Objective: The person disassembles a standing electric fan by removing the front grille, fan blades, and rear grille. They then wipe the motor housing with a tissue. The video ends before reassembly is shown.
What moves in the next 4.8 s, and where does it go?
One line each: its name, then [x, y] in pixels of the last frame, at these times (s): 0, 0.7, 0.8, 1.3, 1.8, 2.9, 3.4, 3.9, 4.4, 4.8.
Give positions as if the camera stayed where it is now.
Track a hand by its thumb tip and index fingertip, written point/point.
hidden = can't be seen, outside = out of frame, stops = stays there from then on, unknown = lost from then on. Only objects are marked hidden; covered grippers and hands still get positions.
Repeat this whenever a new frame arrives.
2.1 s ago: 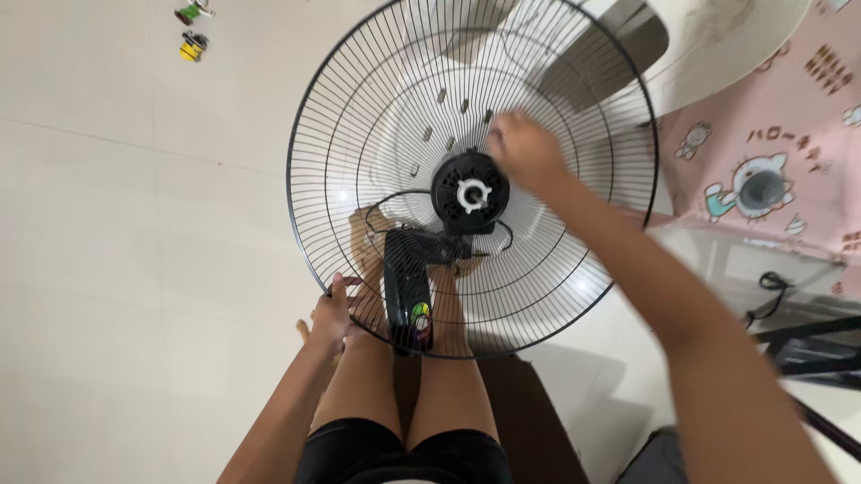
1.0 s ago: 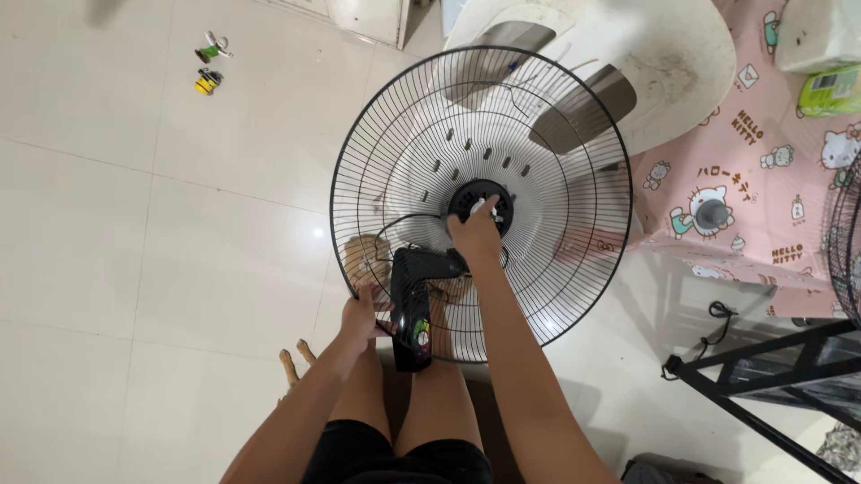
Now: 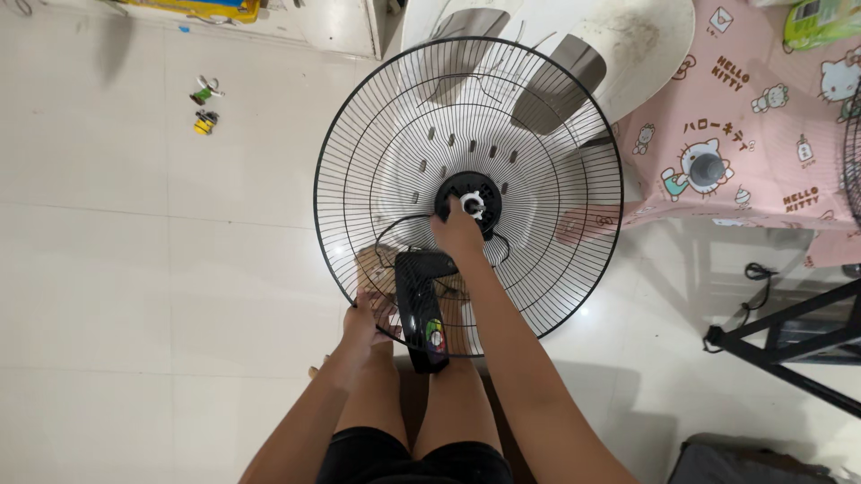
right hand: [435, 220]/[450, 210] [464, 236]/[454, 208] [466, 232]/[463, 200] [477, 226]/[513, 199] [468, 241]/[495, 211] [460, 228]/[465, 192] [466, 226]/[468, 194] [462, 226]/[480, 187] [463, 230]/[475, 192] [469, 226]/[484, 193]

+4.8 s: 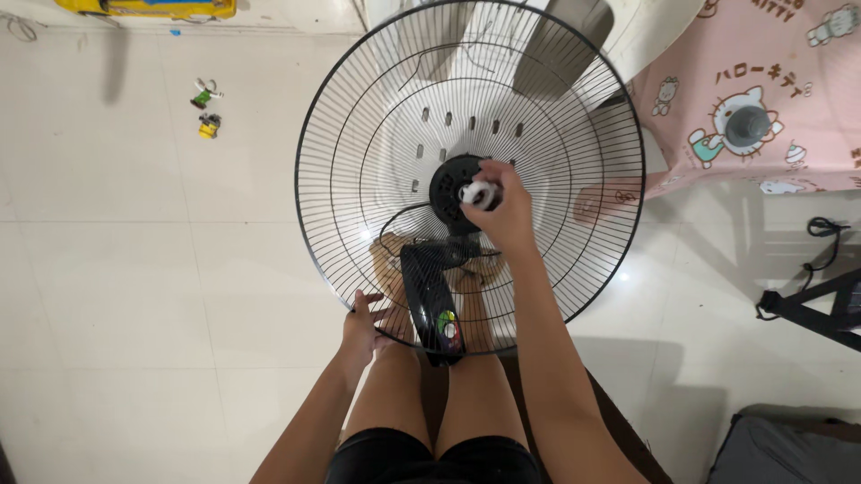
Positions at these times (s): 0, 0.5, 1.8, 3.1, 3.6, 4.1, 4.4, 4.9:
white plastic lock nut: [480, 195] [559, 223] outside stops
black wire rear fan grille: [470, 177] [475, 191] [478, 198] outside outside outside outside outside
black fan motor body with control arm: [439, 253] [439, 253] [439, 253] [439, 253] [463, 239] [459, 233] [453, 234] [442, 260]
left hand: [359, 293]/[384, 299] [360, 291]/[385, 298] [341, 275]/[347, 271] outside [487, 246]/[457, 236] [500, 228]/[445, 215] [486, 229]/[431, 214] [458, 264]/[440, 244]
right hand: [468, 211]/[481, 173] [568, 228]/[573, 211] [594, 270]/[573, 263] [787, 322]/[774, 298] outside outside outside outside

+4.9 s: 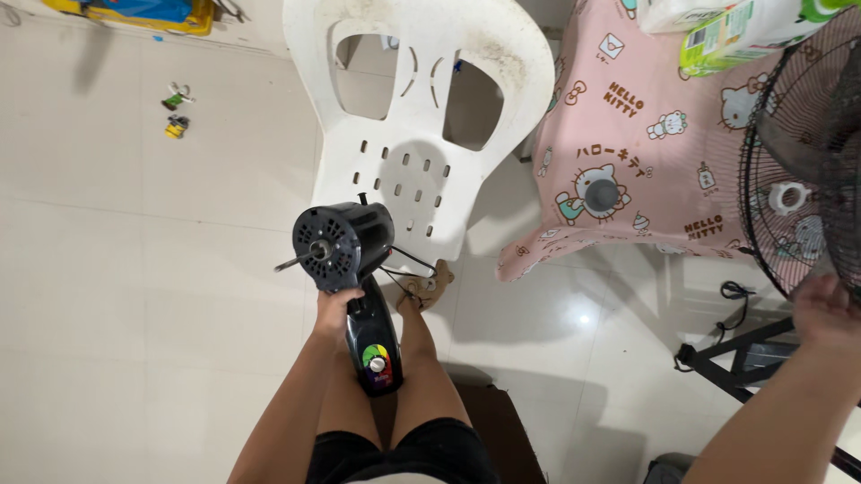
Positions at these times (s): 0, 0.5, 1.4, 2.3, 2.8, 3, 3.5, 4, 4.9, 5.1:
black wire rear fan grille: [841, 168] outside stops
black fan motor body with control arm: [352, 288] [370, 254] [396, 184] [417, 205] [422, 175] stops
left hand: [360, 293]/[349, 272] [342, 294]/[347, 249] [382, 199]/[390, 182] [364, 296]/[367, 276] [430, 198]/[465, 171] [452, 196]/[501, 176] [442, 302]/[487, 278] [355, 286]/[383, 270] outside outside
right hand: outside [438, 305]/[455, 252] [444, 216]/[469, 189] [445, 315]/[473, 286] [630, 395]/[665, 400] [686, 379]/[698, 371] [672, 21]/outside outside outside outside

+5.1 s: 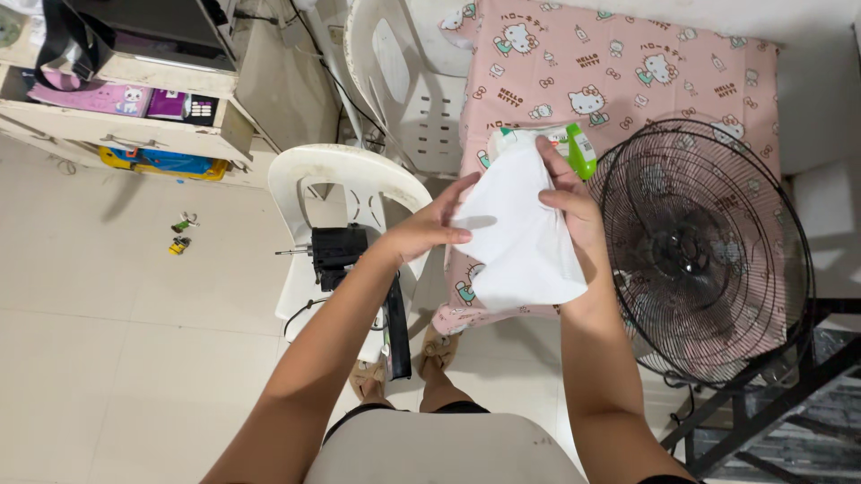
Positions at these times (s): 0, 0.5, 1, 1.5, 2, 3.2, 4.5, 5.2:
black fan motor body with control arm: [352, 269] [352, 269] [352, 269] [352, 269] [352, 269] [352, 269] [358, 307] [286, 323]
white tissue sheet: [521, 231] [466, 252] [429, 269] [373, 215] [408, 241] [414, 255] [424, 354] [307, 282]
green and white spray bottle: [579, 152] [579, 152] [552, 176] [521, 159] [465, 272] [490, 318] [514, 212] [514, 212]
left hand: [469, 237]/[478, 179] [436, 260]/[439, 235] [380, 267]/[406, 257] [375, 222]/[366, 214] [423, 253]/[412, 245] [392, 267]/[393, 239] [351, 298]/[344, 310] [299, 344]/[285, 331]
right hand: [543, 202]/[535, 144] [508, 250]/[533, 186] [545, 182]/[595, 167] [507, 168]/[528, 151] [460, 292]/[429, 249] [475, 303]/[476, 285] [431, 349]/[430, 334] [308, 312]/[292, 278]

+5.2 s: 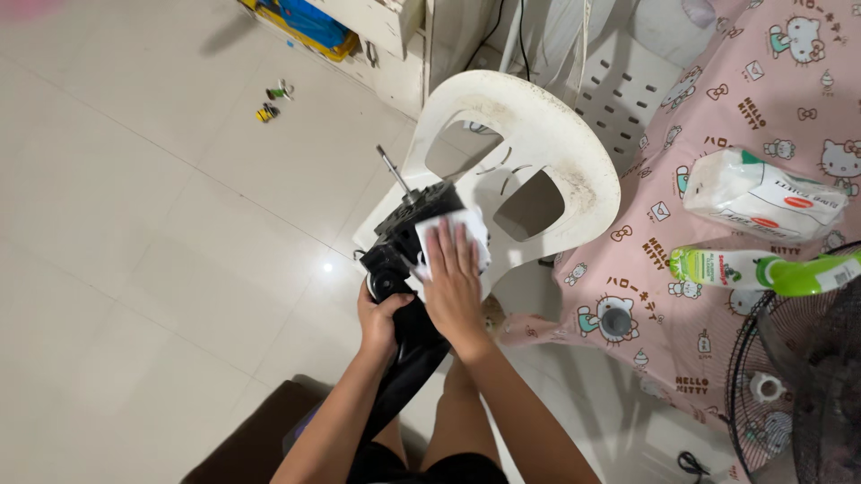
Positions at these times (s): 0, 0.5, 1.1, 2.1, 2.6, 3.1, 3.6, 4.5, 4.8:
black fan motor body with control arm: [401, 269] [379, 303] [421, 364] [465, 447] [438, 315] [380, 197] [313, 157] [328, 193] [409, 278]
white tissue sheet: [452, 239] [509, 208] [516, 286] [617, 388] [437, 298] [397, 408] [499, 339] [465, 380] [414, 427]
left hand: [408, 299]/[392, 274] [380, 315]/[363, 259] [410, 339]/[395, 270] [446, 343]/[424, 269] [430, 261]/[417, 229] [342, 174]/[366, 149] [291, 164]/[347, 114] [349, 177]/[435, 169] [439, 223]/[497, 226]
right hand: [437, 274]/[440, 229] [459, 256]/[486, 198] [440, 314]/[442, 269] [707, 377]/[680, 318] [437, 349]/[425, 303] [412, 400]/[365, 358] [453, 386]/[461, 341] [545, 456]/[513, 399] [455, 456]/[397, 427]

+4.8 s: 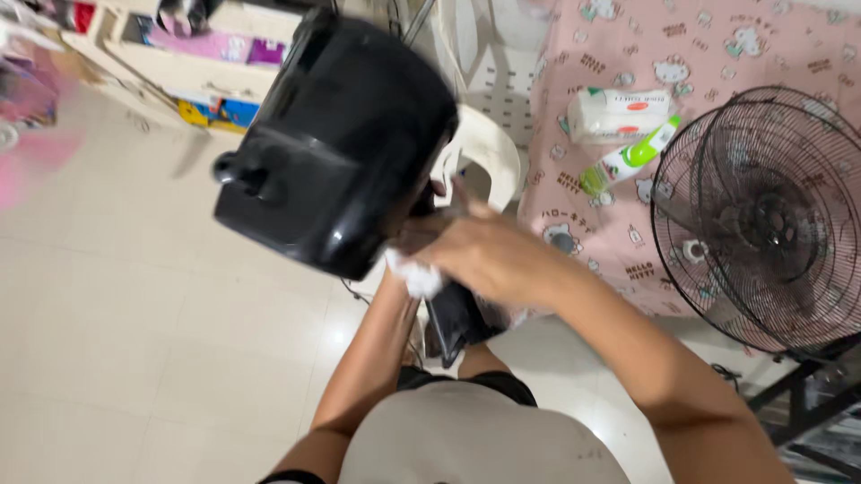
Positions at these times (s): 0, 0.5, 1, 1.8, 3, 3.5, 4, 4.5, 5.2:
black fan motor body with control arm: [383, 195] [366, 232] [376, 249] [372, 241] [386, 247] [372, 254] [399, 256] [442, 281] [439, 290]
white tissue sheet: [417, 272] [449, 332] [423, 257] [397, 244] [433, 258] [438, 290] [471, 308] [452, 218] [444, 239]
left hand: [396, 193]/[433, 186] [379, 187]/[411, 176] [400, 203]/[430, 192] [372, 237]/[404, 221] [401, 244]/[390, 250] [396, 247]/[378, 248] [423, 270]/[406, 246] [451, 299]/[446, 286] [455, 292]/[430, 286]
right hand: [444, 276]/[409, 278] [457, 322]/[434, 316] [420, 280]/[445, 237] [383, 257]/[403, 191] [424, 271]/[426, 251] [447, 292]/[444, 273] [470, 315]/[471, 303] [458, 216]/[449, 212] [442, 246]/[442, 234]

